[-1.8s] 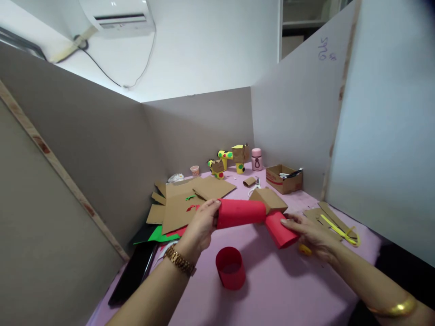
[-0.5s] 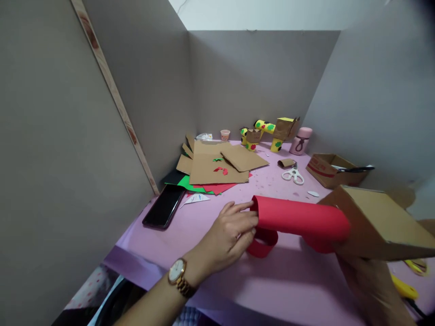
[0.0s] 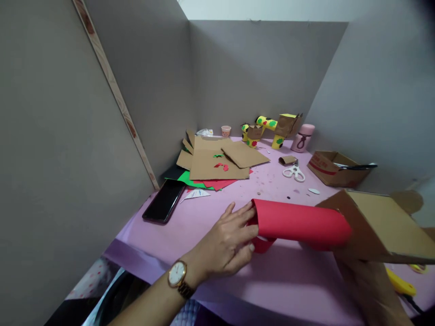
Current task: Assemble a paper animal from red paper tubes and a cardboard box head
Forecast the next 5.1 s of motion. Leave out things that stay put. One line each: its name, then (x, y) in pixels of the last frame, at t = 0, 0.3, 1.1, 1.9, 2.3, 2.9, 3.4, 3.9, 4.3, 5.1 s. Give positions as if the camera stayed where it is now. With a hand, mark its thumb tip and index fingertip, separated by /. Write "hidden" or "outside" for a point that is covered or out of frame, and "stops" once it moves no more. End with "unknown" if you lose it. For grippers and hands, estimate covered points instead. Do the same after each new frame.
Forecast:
red paper tube animal with cardboard box head: (338, 227) (334, 225) (355, 220) (336, 227) (323, 225) (325, 222) (322, 222) (313, 220) (318, 223) (321, 219)
left hand: (248, 247)/(270, 230) (250, 255)/(267, 232) (235, 213)/(246, 211) (235, 225)/(246, 217) (241, 232)/(251, 221) (245, 236)/(260, 226) (243, 233)/(263, 227) (242, 232)/(259, 220) (243, 231)/(260, 222) (252, 234)/(264, 220)

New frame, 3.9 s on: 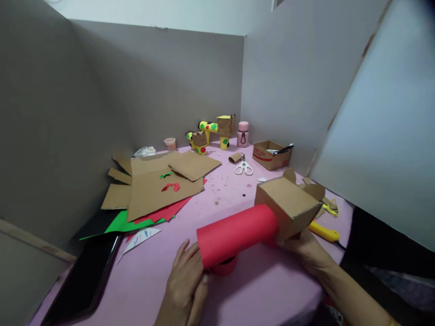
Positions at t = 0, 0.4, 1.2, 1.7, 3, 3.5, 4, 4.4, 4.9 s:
left hand: (202, 276)/(215, 252) (203, 274)/(216, 255) (213, 272)/(220, 250) (220, 272)/(230, 260) (221, 273)/(231, 261) (221, 274)/(229, 262) (225, 265)/(226, 256) (224, 266)/(227, 253) (226, 272)/(227, 260)
right hand: (275, 242)/(271, 225) (284, 241)/(279, 220) (284, 227)/(342, 198) (282, 230)/(333, 199) (277, 226)/(316, 193) (278, 226)/(318, 190) (280, 226)/(315, 190) (292, 263)/(343, 245) (237, 254)/(216, 229)

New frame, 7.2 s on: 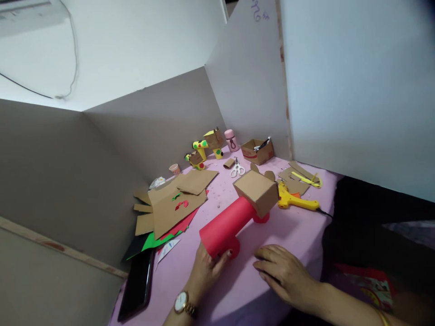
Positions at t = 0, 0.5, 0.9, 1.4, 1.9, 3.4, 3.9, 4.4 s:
yellow hot glue gun: (290, 197) (290, 197) (290, 197) (290, 197) (290, 197) (271, 293) (255, 282) (255, 282)
left hand: (227, 251)/(227, 238) (228, 250)/(227, 243) (229, 251)/(228, 245) (230, 254)/(229, 242) (230, 255)/(229, 243) (229, 256)/(231, 248) stops
right hand: (263, 271)/(252, 269) (263, 270)/(252, 270) (263, 270)/(253, 271) (263, 270)/(253, 272) (267, 264)/(255, 261) (290, 310)/(269, 284) (275, 300)/(256, 277) (274, 298)/(257, 276)

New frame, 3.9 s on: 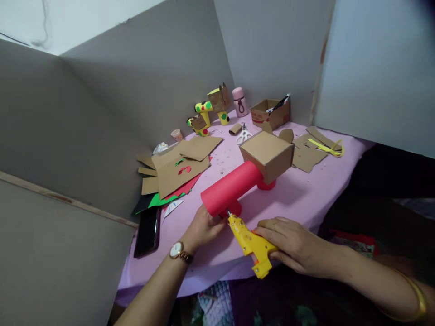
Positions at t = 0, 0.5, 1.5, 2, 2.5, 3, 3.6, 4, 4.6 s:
yellow hot glue gun: (254, 244) (254, 243) (253, 241) (255, 238) (253, 244) (264, 239) (267, 236) (288, 223) (282, 233)
right hand: (269, 255)/(252, 236) (268, 254)/(254, 235) (267, 251)/(254, 234) (271, 247)/(257, 232) (269, 252)/(255, 235) (286, 248)/(268, 231) (288, 244)/(272, 225) (301, 237)/(293, 212) (298, 245)/(288, 221)

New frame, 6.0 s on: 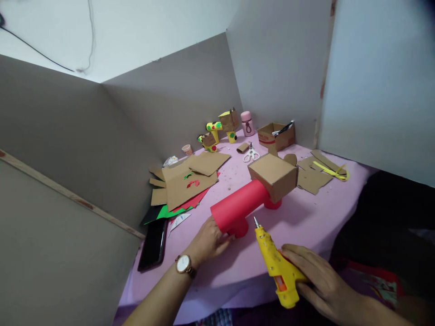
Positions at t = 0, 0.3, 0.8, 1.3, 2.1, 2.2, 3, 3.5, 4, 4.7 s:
yellow hot glue gun: (278, 265) (278, 265) (276, 267) (276, 267) (275, 267) (275, 267) (266, 265) (260, 265) (258, 261) (261, 258)
left hand: (233, 235)/(236, 231) (232, 235)/(236, 230) (233, 234)/(237, 230) (233, 235)/(235, 232) (230, 235)/(233, 218) (230, 235)/(235, 222) (230, 233)/(235, 223) (226, 229)/(234, 229) (226, 228)/(236, 227) (227, 229)/(238, 223)
right hand: (298, 277)/(283, 255) (298, 278)/(284, 255) (299, 278)/(282, 256) (298, 278)/(282, 255) (298, 279)/(281, 258) (298, 279)/(281, 258) (287, 277)/(269, 256) (281, 277)/(262, 257) (276, 273)/(260, 256) (279, 272)/(263, 259)

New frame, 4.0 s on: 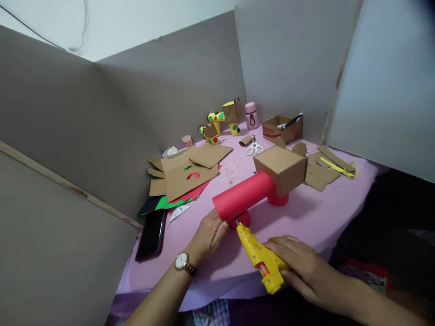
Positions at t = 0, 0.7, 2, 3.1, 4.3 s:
yellow hot glue gun: (262, 256) (265, 253) (263, 256) (275, 253) (286, 253)
right hand: (280, 269)/(264, 252) (285, 269)/(267, 255) (284, 265)/(269, 252) (295, 261)/(281, 245) (308, 266)/(294, 243)

